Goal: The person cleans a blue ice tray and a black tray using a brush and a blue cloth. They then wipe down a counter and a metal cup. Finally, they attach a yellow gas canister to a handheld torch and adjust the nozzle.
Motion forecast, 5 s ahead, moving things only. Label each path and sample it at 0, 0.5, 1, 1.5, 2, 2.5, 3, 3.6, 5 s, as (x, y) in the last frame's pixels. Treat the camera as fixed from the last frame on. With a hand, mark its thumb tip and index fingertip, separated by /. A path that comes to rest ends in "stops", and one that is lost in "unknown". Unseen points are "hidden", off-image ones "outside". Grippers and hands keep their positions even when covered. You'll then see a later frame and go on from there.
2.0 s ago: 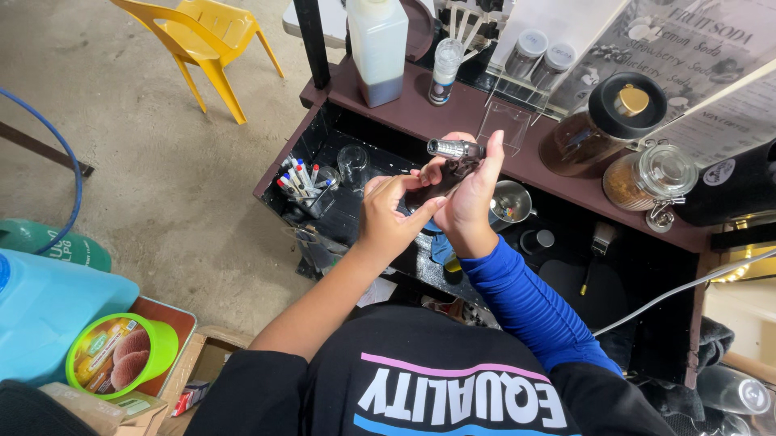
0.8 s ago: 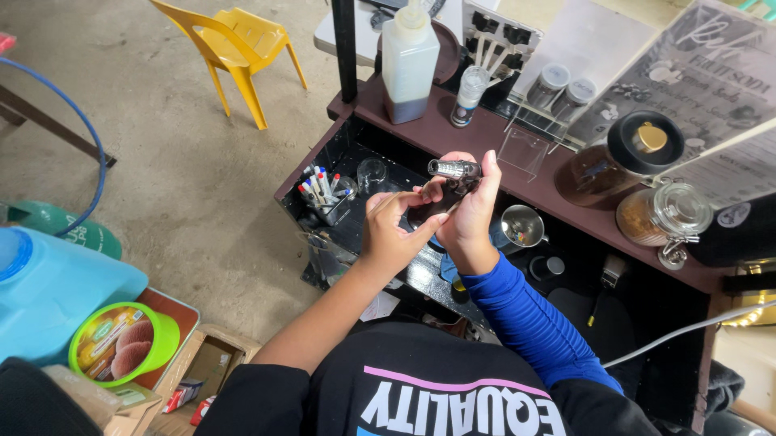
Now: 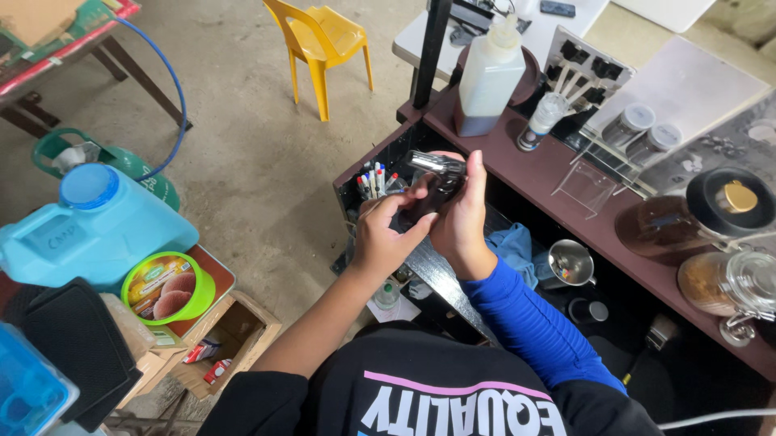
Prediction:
black handheld torch with silver nozzle: (436, 190) (362, 173) (356, 188) (370, 188) (377, 195) (350, 215) (344, 225) (377, 211) (571, 222)
left hand: (431, 216)/(413, 199) (375, 201)/(356, 187) (368, 213)/(353, 187) (381, 214)/(362, 188) (390, 226)/(374, 201) (378, 232)/(358, 198) (374, 224)/(364, 204) (405, 224)/(399, 196) (536, 256)/(540, 226)
right hand: (479, 153)/(431, 155) (452, 143)/(524, 99) (366, 204)/(376, 142) (361, 210)/(384, 153) (370, 216)/(404, 166) (346, 232)/(366, 194) (341, 243)/(357, 207) (372, 231)/(397, 194) (577, 224)/(588, 205)

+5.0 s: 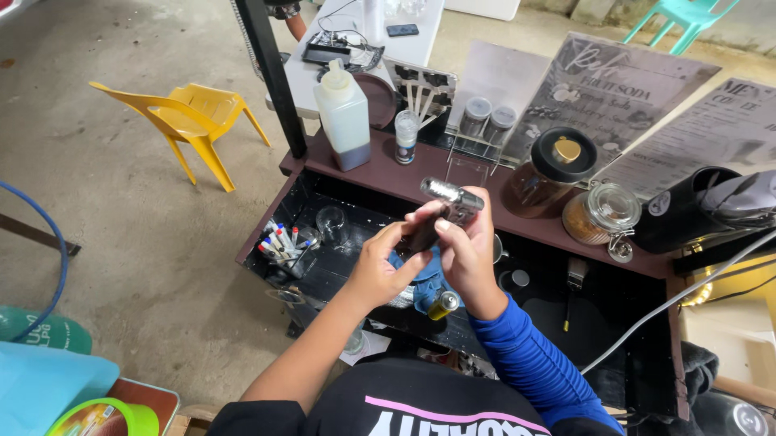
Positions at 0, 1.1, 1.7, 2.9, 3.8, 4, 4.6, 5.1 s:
black handheld torch with silver nozzle: (441, 217) (454, 236) (453, 236) (402, 209) (358, 208) (350, 214) (361, 206) (357, 205)
left hand: (428, 257)/(422, 228) (439, 266)/(434, 252) (438, 267)/(433, 251) (388, 223)/(413, 230) (371, 218)/(385, 211) (388, 228)/(386, 212) (370, 212)/(393, 210) (374, 215)/(392, 214)
right hand: (441, 220)/(447, 198) (492, 202)/(443, 234) (484, 203)/(444, 231) (457, 195)/(432, 165) (401, 229)/(408, 225) (404, 226)/(403, 230) (396, 232)/(406, 230) (399, 231)/(407, 226)

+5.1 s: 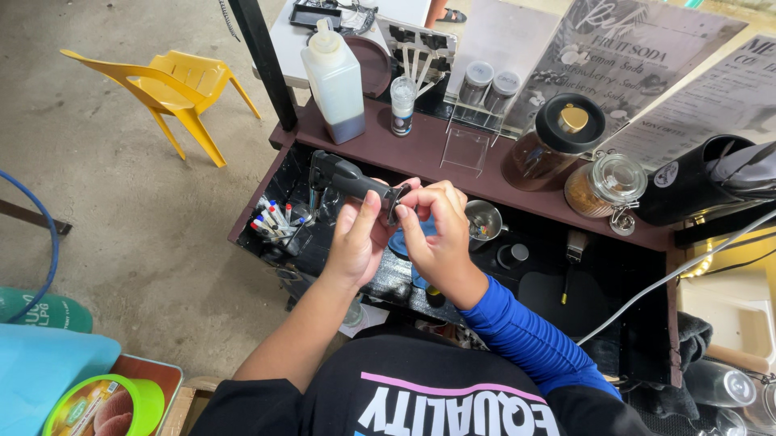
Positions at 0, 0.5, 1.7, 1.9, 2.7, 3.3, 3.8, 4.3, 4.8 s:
black handheld torch with silver nozzle: (353, 183) (433, 209) (440, 216) (433, 208) (562, 209) (491, 195) (398, 197) (416, 211) (410, 214)
left hand: (371, 193)/(390, 191) (430, 254)/(428, 224) (437, 258)/(421, 237) (449, 254)/(441, 235) (555, 224)/(563, 233) (536, 238)/(538, 210) (443, 205)/(429, 177) (436, 226)/(440, 203) (424, 227)/(426, 211)
right hand: (398, 209)/(406, 204) (486, 171)/(424, 191) (495, 182)/(423, 212) (486, 191)/(452, 165) (606, 279)/(627, 279) (546, 248)/(542, 248) (447, 212)/(446, 205) (457, 236)/(490, 187) (480, 226)/(504, 186)

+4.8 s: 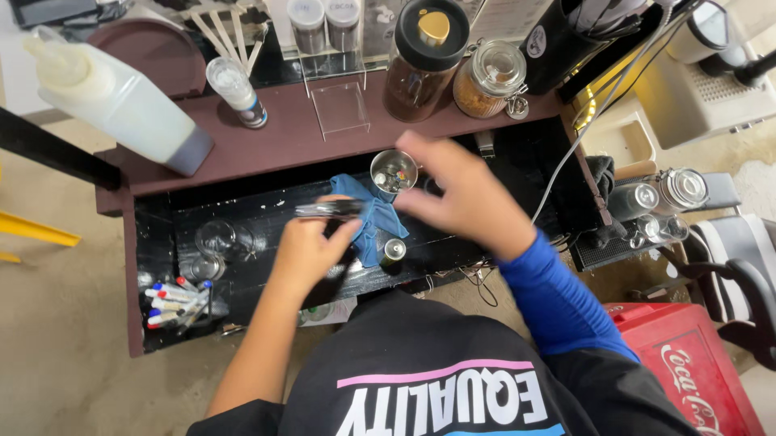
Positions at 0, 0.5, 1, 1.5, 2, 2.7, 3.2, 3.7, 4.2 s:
black handheld torch with silver nozzle: (332, 214) (258, 239) (263, 246) (203, 169) (211, 135) (224, 140) (224, 140) hidden hidden
glass clip-top jar of brown sugar: (490, 79) (487, 93) (354, 154) (258, 139) (272, 127) (289, 133) (289, 133) hidden hidden
blue cloth: (372, 219) (372, 219) (372, 219) (372, 219) (372, 219) (312, 225) (294, 266) outside outside
yellow gas canister: (393, 254) (393, 254) (393, 254) (393, 254) (393, 254) (379, 259) (403, 274) (370, 323) hidden
left hand: (353, 225)/(347, 206) (279, 234)/(271, 229) (283, 244)/(275, 241) (216, 166)/(192, 148) (225, 144)/(197, 137) (357, 219)/(342, 192) (336, 252)/(319, 229) outside outside
right hand: (409, 203)/(413, 150) (470, 114)/(509, 60) (353, 188)/(362, 108) (248, 174)/(250, 101) (251, 164)/(266, 89) (363, 278)/(366, 244) (393, 284)/(395, 269) (370, 335)/(361, 317) (307, 283)/(308, 269)

